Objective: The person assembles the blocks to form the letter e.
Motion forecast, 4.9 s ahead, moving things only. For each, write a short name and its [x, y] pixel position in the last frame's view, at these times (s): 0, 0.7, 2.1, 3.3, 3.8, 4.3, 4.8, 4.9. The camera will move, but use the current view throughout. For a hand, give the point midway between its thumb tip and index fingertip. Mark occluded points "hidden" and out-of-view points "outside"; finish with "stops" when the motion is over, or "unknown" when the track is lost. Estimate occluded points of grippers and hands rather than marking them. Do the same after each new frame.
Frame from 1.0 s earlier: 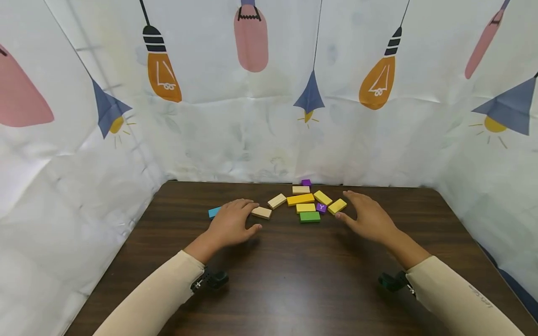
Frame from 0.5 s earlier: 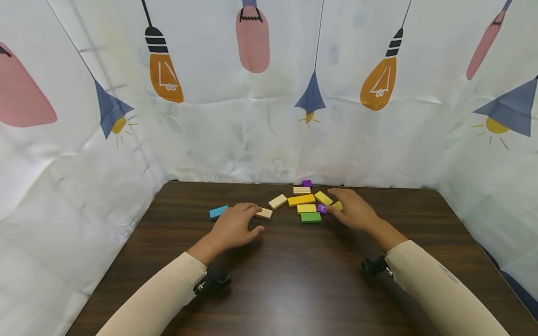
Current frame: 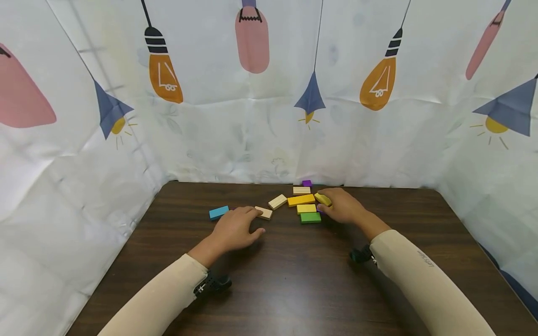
long orange-yellow block: [301, 200] [301, 200] [305, 197] [306, 234] [304, 245] [301, 249] stops
left hand: [255, 224] [257, 227] [257, 227] [269, 238] [275, 245] [282, 251] stops
right hand: [311, 201] [304, 199] [307, 201] [310, 239] [308, 250] [304, 254] stops

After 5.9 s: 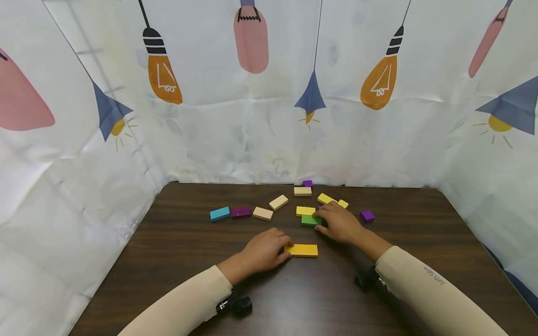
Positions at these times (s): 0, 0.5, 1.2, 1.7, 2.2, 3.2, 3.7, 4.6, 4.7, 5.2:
green block: [312, 220] [312, 220] [316, 222] [323, 229] [328, 241] [328, 251] stops
right hand: [307, 224] [308, 225] [312, 226] [321, 234] [325, 245] [325, 255] stops

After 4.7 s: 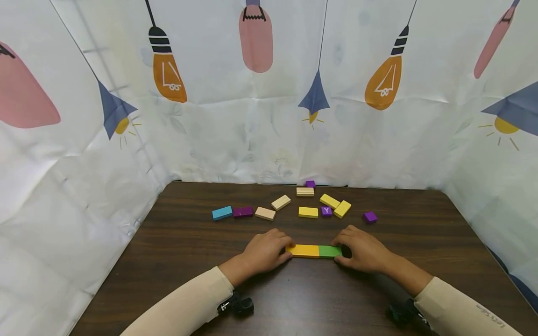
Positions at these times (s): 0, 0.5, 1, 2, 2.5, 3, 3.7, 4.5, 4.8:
yellow block: [342, 209] [342, 209] [342, 209] [342, 208] [342, 211] [344, 213] [342, 226] [340, 233] [339, 234]
right hand: [327, 256] [327, 257] [333, 232] [338, 212] [339, 215] [340, 216] [338, 229] [335, 235] [335, 235]

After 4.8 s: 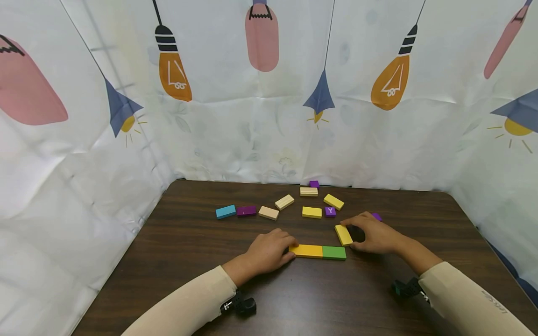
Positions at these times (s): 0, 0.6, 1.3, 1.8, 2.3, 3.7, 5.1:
right hand: [339, 236] [338, 237] [338, 238] [339, 238] [339, 238] [322, 215] [311, 217]

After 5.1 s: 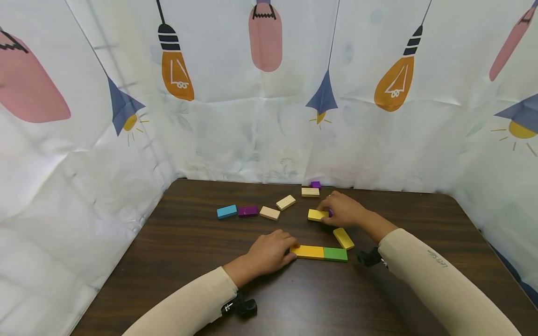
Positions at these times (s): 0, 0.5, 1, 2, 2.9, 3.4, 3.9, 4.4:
yellow block: [334, 201] [334, 201] [334, 201] [334, 201] [334, 201] [334, 202] [336, 199] [321, 202]
right hand: [313, 218] [318, 224] [318, 224] [321, 225] [333, 205] [333, 208] [335, 203] [321, 206]

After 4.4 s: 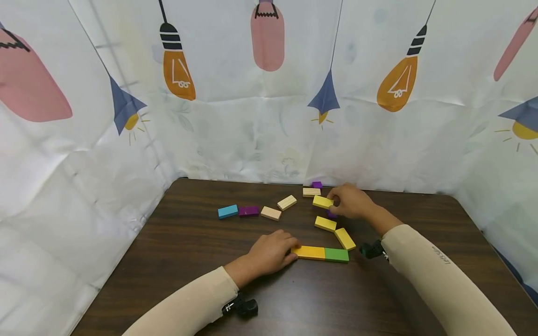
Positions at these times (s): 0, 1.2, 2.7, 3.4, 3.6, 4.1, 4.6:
yellow block: [323, 203] [304, 214] [305, 219] stops
right hand: [322, 206] [303, 217] [302, 220] [308, 217] [314, 225] [323, 251] [321, 263]

